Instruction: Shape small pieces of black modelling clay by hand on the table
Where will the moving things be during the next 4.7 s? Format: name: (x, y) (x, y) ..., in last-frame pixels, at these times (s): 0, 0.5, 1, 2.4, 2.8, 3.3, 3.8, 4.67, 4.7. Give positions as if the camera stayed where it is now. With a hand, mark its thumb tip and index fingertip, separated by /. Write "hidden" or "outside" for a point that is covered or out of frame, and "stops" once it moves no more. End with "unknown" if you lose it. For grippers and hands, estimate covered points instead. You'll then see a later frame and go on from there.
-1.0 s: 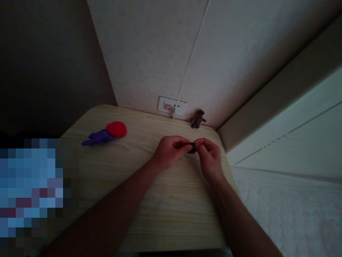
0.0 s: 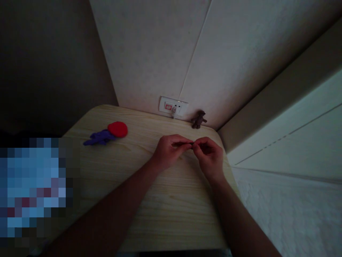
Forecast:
left hand: (193, 146)/(194, 144) (190, 144)/(194, 142) (189, 143)/(192, 139) (192, 140)/(188, 135) (191, 142)/(188, 137) (193, 143)/(190, 138) (194, 143)/(193, 146) stops
right hand: (193, 144)/(195, 146) (192, 145)/(192, 146) (192, 145)/(191, 144) (191, 144)/(192, 139) (191, 144)/(192, 139) (193, 144)/(195, 138) (193, 146)/(192, 140) (190, 146)/(188, 141) (190, 146)/(188, 142)

